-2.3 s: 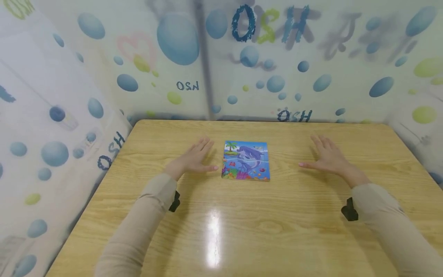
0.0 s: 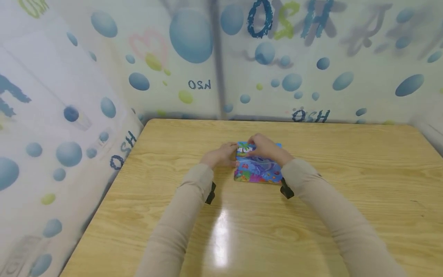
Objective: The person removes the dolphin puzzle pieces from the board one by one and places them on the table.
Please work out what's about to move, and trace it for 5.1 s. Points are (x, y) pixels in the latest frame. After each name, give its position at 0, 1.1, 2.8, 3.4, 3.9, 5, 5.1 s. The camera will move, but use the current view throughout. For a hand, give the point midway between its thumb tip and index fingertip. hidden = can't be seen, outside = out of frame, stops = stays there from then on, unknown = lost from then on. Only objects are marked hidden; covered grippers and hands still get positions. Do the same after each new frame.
palm tree corner puzzle piece: (244, 147) (243, 148) (271, 147) (291, 148) stops
right hand: (244, 149) (242, 151) (267, 144) (287, 144) (291, 147) (286, 144) (278, 143)

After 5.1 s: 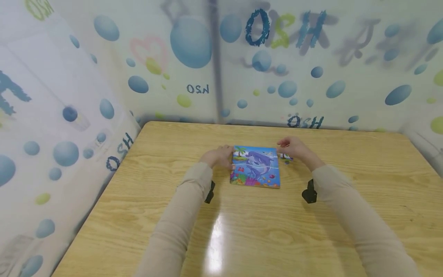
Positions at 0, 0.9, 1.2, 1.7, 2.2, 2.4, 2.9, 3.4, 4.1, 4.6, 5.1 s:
dolphin head puzzle piece: (255, 153) (255, 153) (255, 153) (254, 153) (254, 152) (255, 152) (255, 151) (264, 149) (293, 149) (308, 154) (306, 156)
right hand: (273, 147) (251, 154) (251, 153) (251, 152) (250, 153) (250, 152) (251, 151) (259, 147) (289, 146) (303, 151) (303, 153)

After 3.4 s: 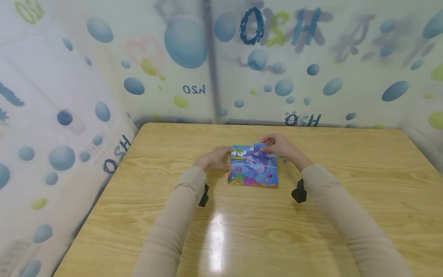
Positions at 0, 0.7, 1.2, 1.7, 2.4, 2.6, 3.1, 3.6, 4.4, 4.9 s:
dolphin head puzzle piece: (261, 148) (290, 148) (305, 153) stops
sky and dolphin fin corner puzzle piece: (268, 153) (268, 153) (268, 153) (268, 153) (268, 153) (268, 153) (268, 153) (268, 153) (267, 151) (284, 148)
right hand: (256, 147) (286, 145) (301, 150) (300, 152) (293, 145) (283, 146) (261, 152) (260, 155) (261, 151) (280, 148)

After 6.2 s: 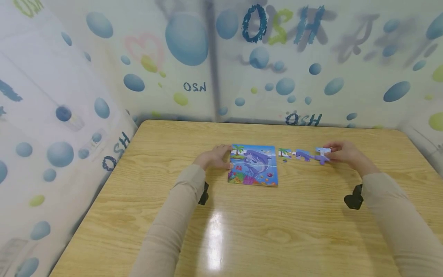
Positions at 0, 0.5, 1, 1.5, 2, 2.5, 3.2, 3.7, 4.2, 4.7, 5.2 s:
blue water edge puzzle piece: (237, 164) (237, 164) (237, 164) (237, 164) (237, 164) (237, 164) (237, 164) (237, 161) (239, 159) (258, 158) (280, 159)
right hand: (320, 152) (320, 152) (317, 147) (285, 145) (258, 149) (239, 155) (234, 161) (234, 160) (238, 158) (254, 156) (277, 154)

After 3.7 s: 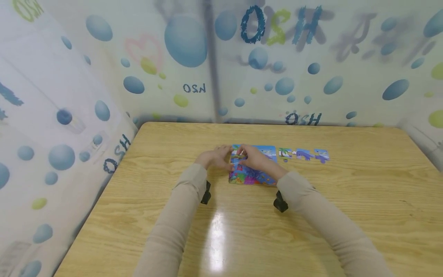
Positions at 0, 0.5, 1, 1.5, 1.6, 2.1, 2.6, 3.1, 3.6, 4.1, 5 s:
blue water edge puzzle piece: (237, 162) (240, 160) (258, 158) (280, 159) (284, 160) (287, 168) stops
right hand: (235, 160) (238, 159) (255, 156) (277, 154) (281, 155) (286, 163) (287, 165) (271, 158) (253, 158) (247, 161) (246, 158)

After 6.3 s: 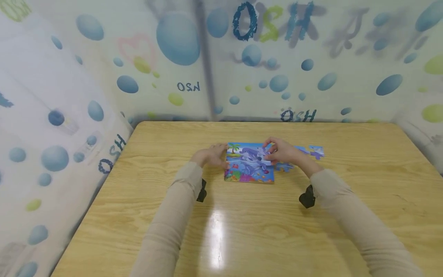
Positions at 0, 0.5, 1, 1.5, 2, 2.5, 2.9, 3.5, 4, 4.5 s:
dolphin belly center puzzle piece: (265, 156) (283, 156) (298, 159) (303, 164) (301, 167) (300, 170) (300, 170) hidden hidden hidden
right hand: (260, 153) (278, 153) (294, 156) (299, 161) (300, 163) (286, 156) (269, 157) (254, 160) stops

